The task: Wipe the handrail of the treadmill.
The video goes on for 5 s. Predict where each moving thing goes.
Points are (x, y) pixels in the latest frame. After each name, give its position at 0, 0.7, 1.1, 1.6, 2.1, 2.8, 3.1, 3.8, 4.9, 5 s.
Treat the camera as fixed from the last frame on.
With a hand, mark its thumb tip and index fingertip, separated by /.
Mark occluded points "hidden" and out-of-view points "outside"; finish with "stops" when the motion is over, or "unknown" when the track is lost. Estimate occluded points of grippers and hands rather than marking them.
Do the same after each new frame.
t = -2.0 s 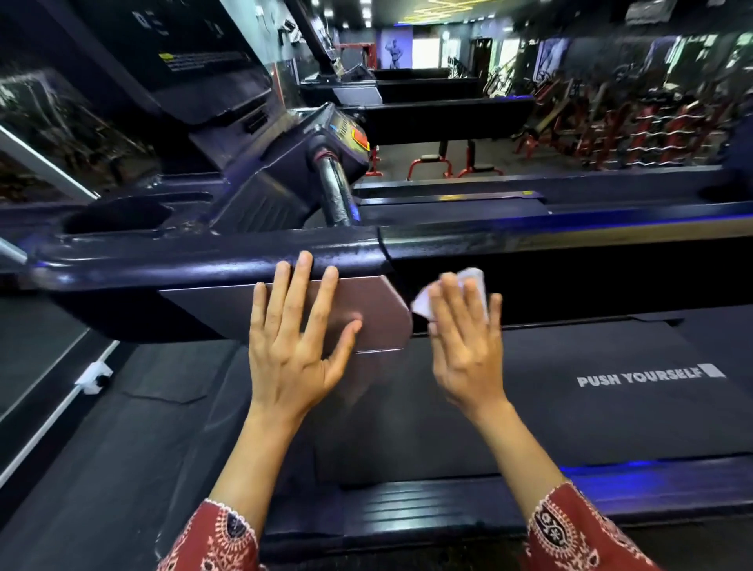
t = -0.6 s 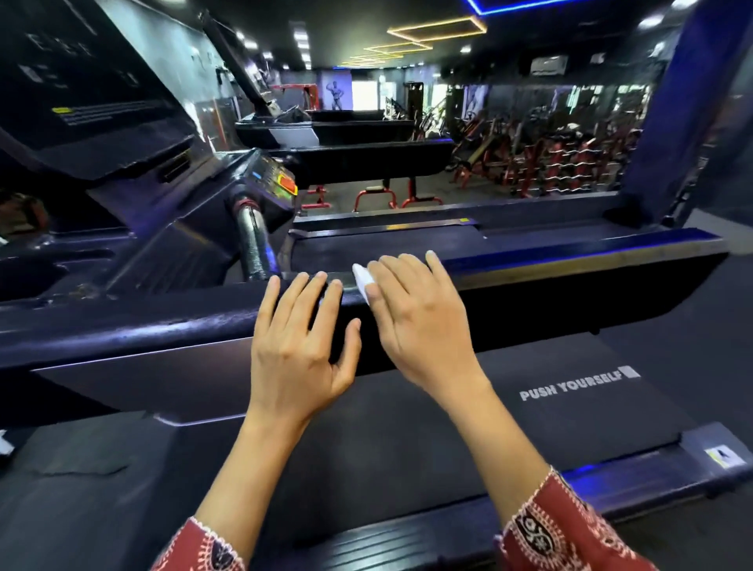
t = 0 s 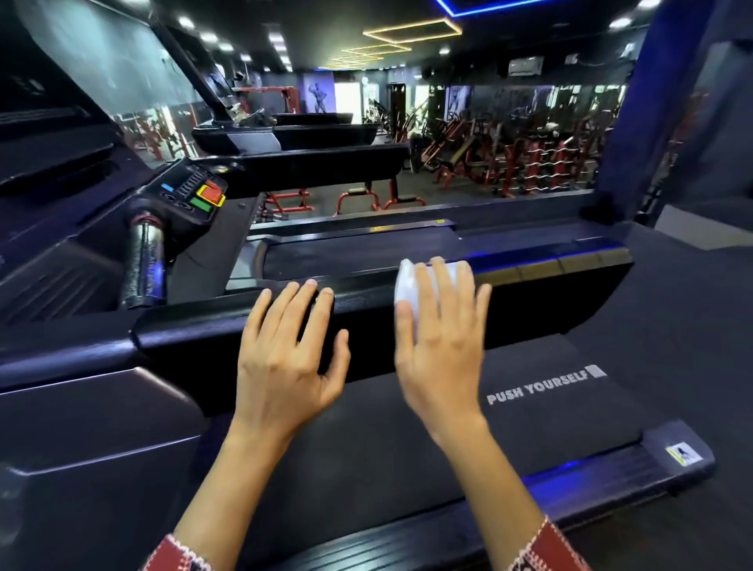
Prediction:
white cleaning wipe: (424, 283) (358, 297) (161, 333) (64, 348) outside (86, 423) (133, 430) outside outside outside
left hand: (334, 320)/(319, 287) (270, 340)/(253, 306) (78, 377)/(65, 336) outside outside outside (61, 450)/(12, 413) outside outside outside
right hand: (401, 293)/(413, 272) (357, 308)/(359, 282) (159, 348)/(174, 316) (35, 354)/(77, 321) outside (85, 424)/(85, 380) (125, 442)/(118, 400) outside outside outside

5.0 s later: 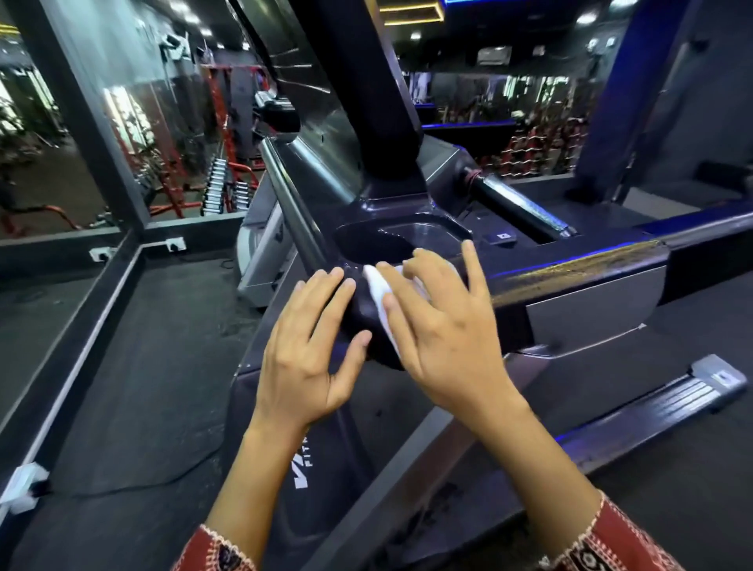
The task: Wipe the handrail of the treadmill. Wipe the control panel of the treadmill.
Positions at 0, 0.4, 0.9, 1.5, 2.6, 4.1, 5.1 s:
white cleaning wipe: (386, 292) (473, 264) (604, 233) (687, 221) outside (555, 141) (509, 113)
left hand: (361, 320)/(343, 277) (428, 305)/(411, 271) (537, 285)/(509, 255) (669, 264)/(636, 238) outside (562, 154)/(547, 158) (531, 122)/(529, 132)
right hand: (413, 284)/(408, 255) (503, 271)/(485, 252) (612, 240)/(586, 226) (706, 229)/(673, 216) outside (562, 142)/(554, 144) (506, 111)/(503, 116)

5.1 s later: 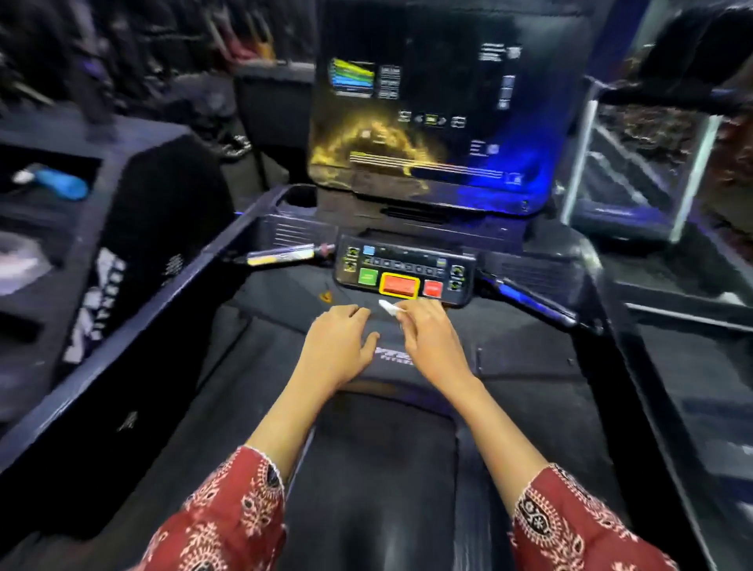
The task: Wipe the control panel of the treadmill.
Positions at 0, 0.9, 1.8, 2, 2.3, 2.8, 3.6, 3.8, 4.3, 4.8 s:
white cleaning wipe: (389, 307) (230, 219) (258, 203) (257, 215) (238, 225) (217, 237) (196, 261) (165, 293) (146, 310) (43, 401)
left hand: (372, 346)/(361, 338) (213, 260)/(205, 256) (249, 220)/(237, 213) (248, 222)/(237, 215) (241, 230)/(230, 227) (200, 269)/(185, 274) (154, 319)/(137, 315) (151, 323)/(133, 319) (100, 375)/(79, 372) outside
right hand: (401, 314)/(395, 307) (233, 218)/(231, 224) (264, 209)/(260, 191) (267, 219)/(268, 218) (249, 227)/(241, 227) (217, 237)/(209, 240) (194, 267)/(184, 263) (166, 305)/(146, 299) (147, 321)/(128, 312) (29, 423)/(17, 410)

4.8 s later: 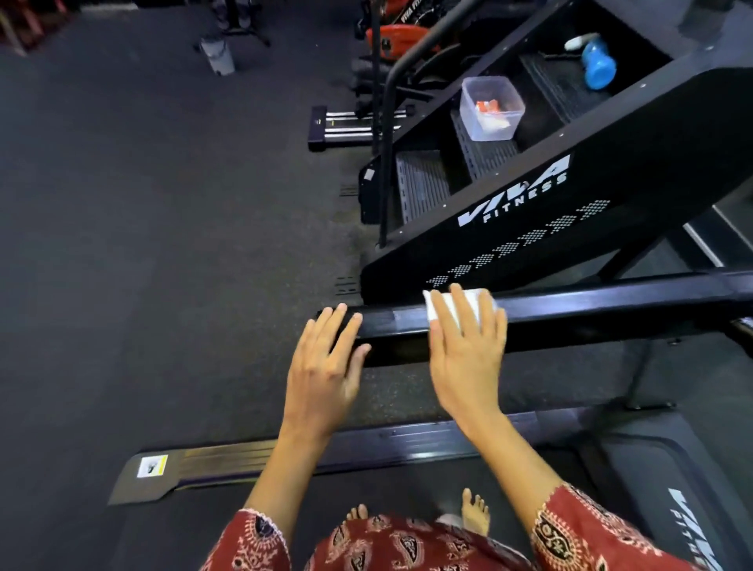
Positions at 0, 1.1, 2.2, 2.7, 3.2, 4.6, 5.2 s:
white cleaning wipe: (459, 305) (548, 313) (676, 316) (637, 322) (637, 324) (423, 349) (404, 355)
left hand: (360, 341)/(350, 315) (453, 345)/(440, 315) (589, 331)/(612, 310) (578, 334)/(587, 319) (535, 346)/(539, 331) (385, 363)/(355, 355) (362, 365)/(330, 360)
right hand: (440, 316)/(441, 291) (562, 327)/(558, 294) (651, 326)/(704, 306) (619, 337)/(657, 314) (614, 332)/(659, 316) (418, 360)/(412, 349) (400, 366)/(394, 353)

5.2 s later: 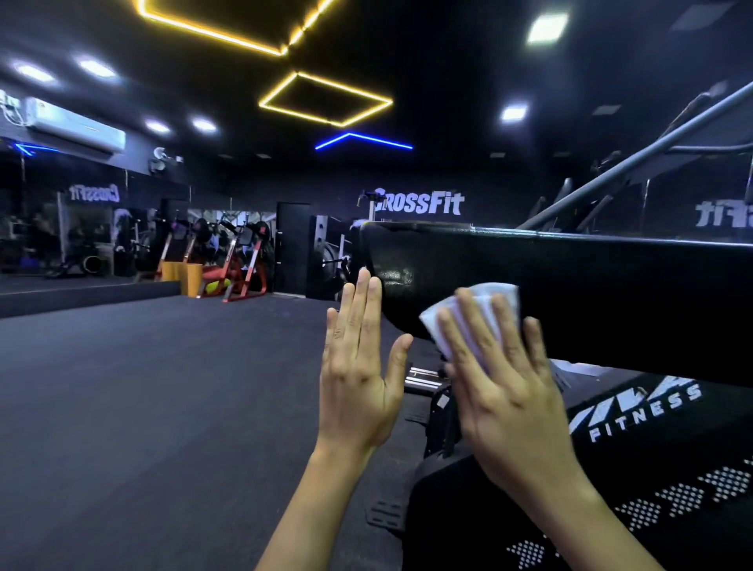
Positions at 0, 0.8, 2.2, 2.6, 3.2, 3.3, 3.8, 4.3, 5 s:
white cleaning wipe: (471, 313) (457, 295) outside outside outside outside outside outside outside
left hand: (403, 331)/(365, 278) (417, 328)/(388, 275) (742, 329)/(725, 263) outside outside outside outside outside outside
right hand: (462, 354)/(456, 299) (462, 340)/(456, 283) outside outside outside outside outside outside outside

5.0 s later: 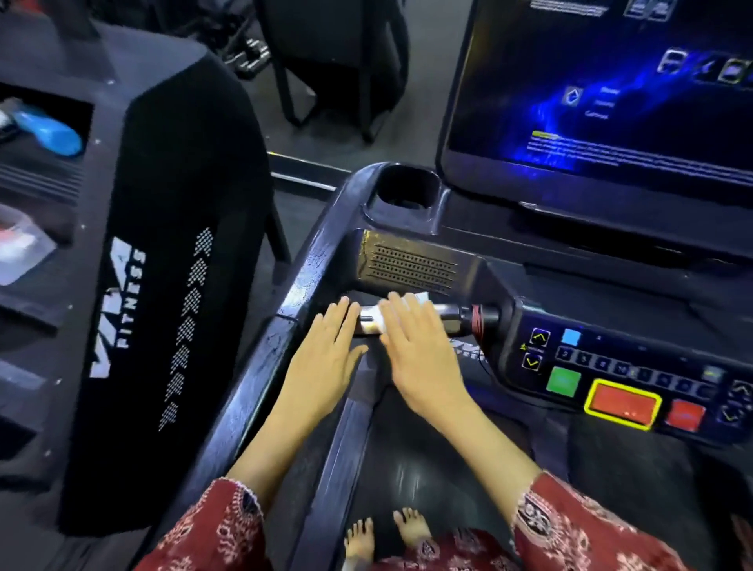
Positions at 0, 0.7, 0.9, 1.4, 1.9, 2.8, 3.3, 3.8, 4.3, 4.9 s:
white cleaning wipe: (398, 310) (452, 322) (393, 311) (382, 320) (371, 317) (364, 317) (445, 311) (456, 339) (539, 339) (676, 366)
left hand: (365, 338)/(345, 313) (356, 329)/(350, 307) (354, 327)/(350, 308) (329, 347)/(338, 317) (285, 368)/(294, 314) (330, 341)/(331, 310) (379, 328)/(367, 307) (387, 337)/(378, 312) (488, 346)/(484, 304) (523, 352)/(524, 303)
right hand: (391, 333)/(393, 300) (458, 333)/(461, 298) (400, 330)/(392, 298) (387, 317)/(390, 297) (378, 323)/(376, 301) (382, 326)/(367, 297) (437, 331)/(439, 297) (482, 356)/(472, 320) (508, 350)/(534, 311) (635, 368)/(669, 342)

